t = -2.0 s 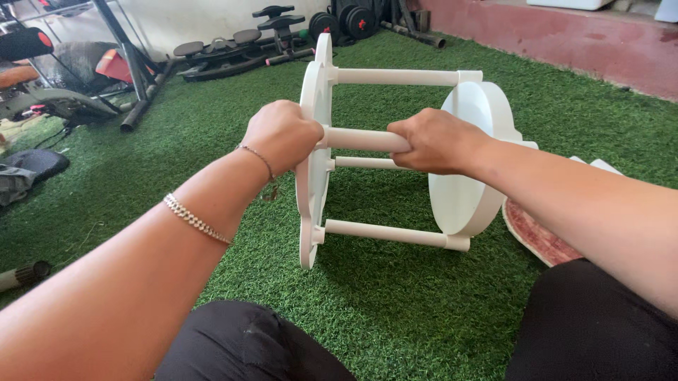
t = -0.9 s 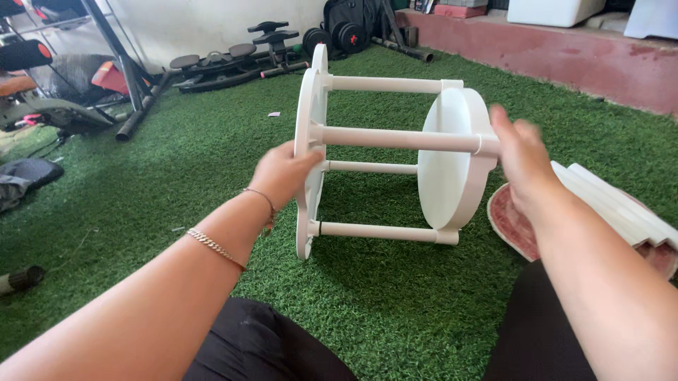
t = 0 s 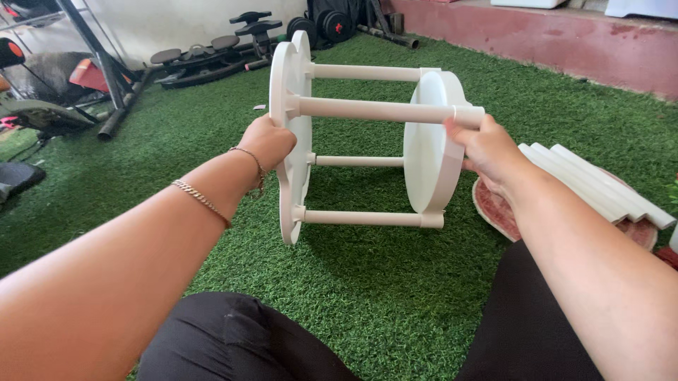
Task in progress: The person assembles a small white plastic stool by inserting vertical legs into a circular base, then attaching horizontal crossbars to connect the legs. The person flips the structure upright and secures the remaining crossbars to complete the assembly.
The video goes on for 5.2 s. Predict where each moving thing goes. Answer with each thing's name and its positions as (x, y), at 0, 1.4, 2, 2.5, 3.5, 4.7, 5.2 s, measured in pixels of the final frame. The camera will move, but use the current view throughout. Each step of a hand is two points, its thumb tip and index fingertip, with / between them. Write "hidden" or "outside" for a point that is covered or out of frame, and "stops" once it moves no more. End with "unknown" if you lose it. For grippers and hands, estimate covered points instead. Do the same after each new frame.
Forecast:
white plastic stool frame: (362, 140) (361, 137) (366, 135) (364, 135) (356, 136) (366, 137) (375, 135)
left hand: (290, 137)/(292, 127) (281, 164)/(268, 146) (290, 150)/(279, 142) (294, 142)/(284, 138) (300, 119)/(294, 134) (307, 169)/(269, 129) (300, 160)/(293, 161)
right hand: (449, 122)/(451, 117) (429, 94)/(455, 80) (349, 160)/(368, 147) (347, 160)/(370, 143) (350, 141)/(355, 126) (428, 172)/(434, 161) (460, 134)/(459, 132)

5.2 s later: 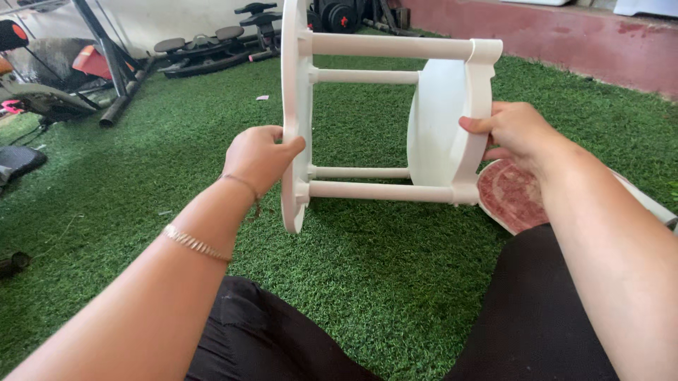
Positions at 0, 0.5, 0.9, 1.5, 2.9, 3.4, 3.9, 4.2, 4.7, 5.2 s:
white plastic stool frame: (376, 121) (376, 125) (373, 117) (378, 118) (375, 121) (378, 120) (381, 116) (381, 116) (348, 122) (303, 127)
left hand: (298, 145)/(292, 147) (292, 161)/(283, 151) (290, 134)/(277, 130) (299, 122)/(283, 119) (303, 119)/(286, 116) (300, 120)/(285, 102) (318, 112)/(289, 102) (312, 117)/(301, 104) (268, 88)/(267, 89) (214, 120)/(211, 105)
right hand: (463, 121)/(462, 119) (478, 87)/(486, 92) (384, 132)/(409, 105) (358, 157)/(375, 141) (361, 157)/(382, 142) (361, 152)/(379, 142) (366, 151)/(376, 115) (483, 88)/(511, 80) (437, 129)/(436, 95) (411, 157)/(406, 122)

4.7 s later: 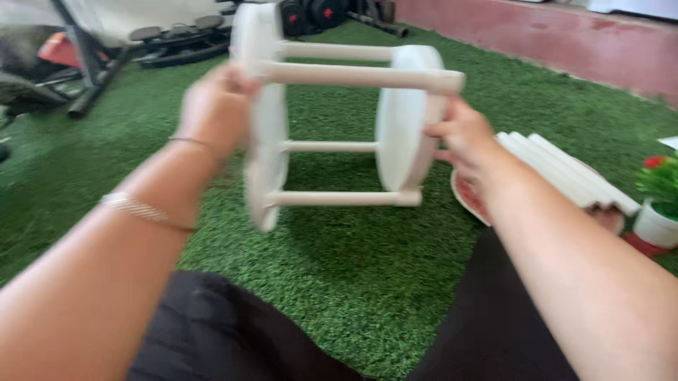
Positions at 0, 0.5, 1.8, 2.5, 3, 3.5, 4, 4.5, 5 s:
white plastic stool frame: (334, 119) (290, 125) (290, 117) (289, 123) stops
white plastic tube leg: (559, 169) (559, 169) (589, 70) (491, 125) (484, 126) (468, 125) (468, 121) (467, 121) (473, 129)
left hand: (252, 85)/(252, 87) (198, 118)/(195, 103) (402, 129)/(396, 74) (394, 130)/(389, 109) (395, 132)/(387, 112) (392, 134)/(388, 113) (390, 132)/(388, 109) (394, 135)/(387, 112) (390, 140)/(384, 117)
right hand: (422, 125)/(422, 91) (398, 154)/(393, 118) (673, 65)/(658, 69) (567, 125)/(549, 129) (549, 127)/(536, 126) (519, 122)/(505, 125) (512, 115)/(500, 118) (512, 120)/(505, 120) (485, 125)/(479, 128)

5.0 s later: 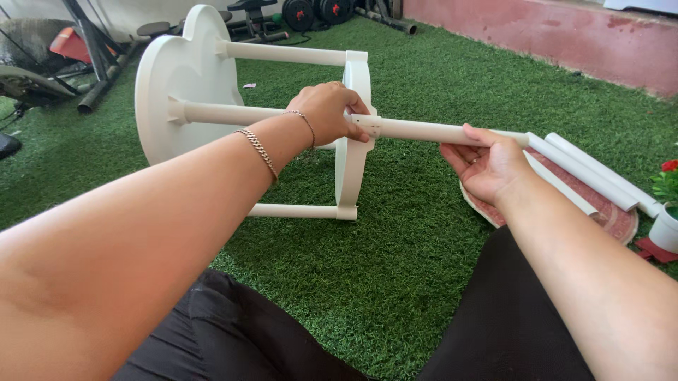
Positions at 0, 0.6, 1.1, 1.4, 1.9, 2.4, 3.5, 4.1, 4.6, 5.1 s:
white plastic stool frame: (257, 125) (252, 141) (263, 137) (271, 134) (288, 120) (279, 119) (285, 112) (283, 112) (280, 113) (275, 121)
white plastic tube leg: (450, 133) (458, 156) (461, 160) (467, 158) (455, 200) (445, 206) (435, 201) stops
white plastic tube leg: (559, 184) (559, 184) (559, 184) (559, 184) (559, 184) (559, 184) (558, 178) (577, 122) (538, 104) (496, 120)
left hand: (367, 144)/(362, 120) (379, 177)/(369, 152) (335, 51)/outside (321, 47)/(323, 37) (351, 84)/(358, 59) (348, 113)/(350, 90) (381, 111)/(383, 89) (382, 113)/(381, 94) (380, 115)/(381, 98) (379, 122)/(377, 103)
right hand: (467, 128)/(462, 131) (392, 136)/(378, 150) (400, 145)/(383, 147) (404, 146)/(383, 145) (398, 194)/(395, 196) (497, 163)/(507, 175) (573, 211)/(593, 205) (661, 103)/(666, 110) (613, 109)/(598, 111) (567, 112)/(548, 117)

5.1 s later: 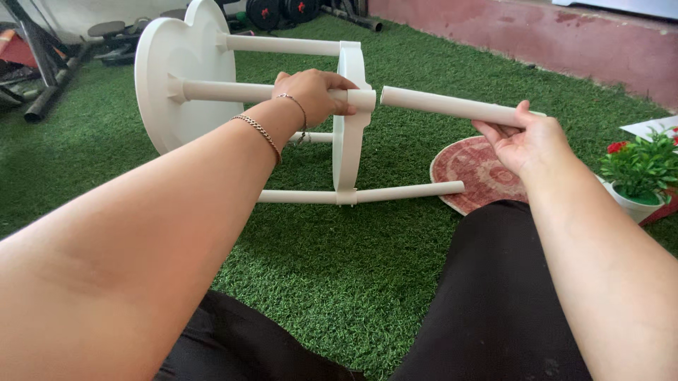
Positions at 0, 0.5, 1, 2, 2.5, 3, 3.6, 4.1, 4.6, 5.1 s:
white plastic stool frame: (252, 114) (254, 113) (251, 112) (248, 116) (247, 119) (256, 118) (253, 115) (266, 111) (232, 112) (202, 93)
white plastic tube leg: (409, 192) (410, 193) (408, 190) (402, 188) (394, 189) (404, 188) (405, 188) (405, 185) (400, 179) (423, 134)
white plastic tube leg: (462, 108) (456, 109) (454, 101) (436, 107) (430, 112) (439, 110) (444, 108) (436, 100) (424, 72) (419, 45)
left hand: (355, 114)/(352, 96) (355, 114)/(352, 98) (357, 114)/(352, 97) (353, 115)/(350, 100) (353, 116)/(350, 101) (355, 116)/(353, 100) (357, 116)/(351, 101) (260, 95)/(240, 61) (303, 175)/(299, 194) (282, 148)/(296, 154)
right hand: (524, 102)/(508, 108) (510, 100)/(500, 103) (502, 88)/(494, 93) (456, 97)/(448, 98) (405, 93)/(407, 103) (465, 95)/(455, 97) (462, 94)/(462, 104) (447, 83)/(461, 100) (343, 111)/(350, 90) (310, 10)/outside

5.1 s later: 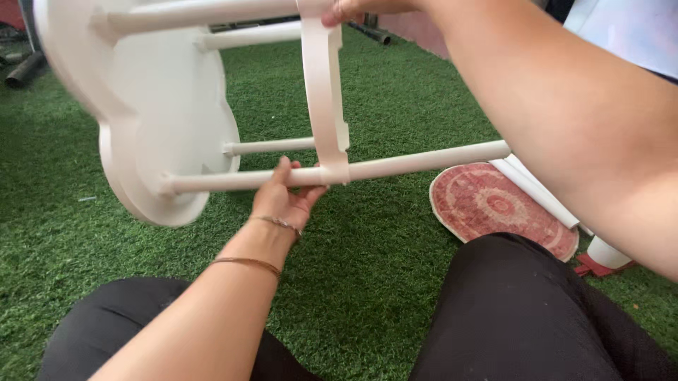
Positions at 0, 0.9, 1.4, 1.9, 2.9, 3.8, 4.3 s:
white plastic stool frame: (212, 95) (241, 95) (224, 116) (220, 118) (229, 103) (234, 98) (209, 121)
white plastic tube leg: (429, 160) (431, 134) (451, 109) (431, 73) (418, 64) (390, 57) (368, 68)
white plastic tube leg: (444, 77) (446, 14) (435, 72) (415, 90) (378, 112) (371, 122) (362, 139)
white plastic tube leg: (535, 193) hidden hidden hidden (531, 185) (526, 77) (532, 84)
left hand: (285, 157)/(299, 165) (280, 104)/(293, 113) (285, 50)/(293, 77) (335, 168)/(304, 140) (335, 100)/(308, 107) (334, 128)/(306, 126) (334, 135)/(300, 140)
right hand: (332, 27)/(334, 9) (361, 137)/(386, 148) (338, 102)/(377, 120) (337, 69)/(373, 90) (544, 222)/(563, 203) (521, 86)/(490, 81) (511, 106)/(485, 84)

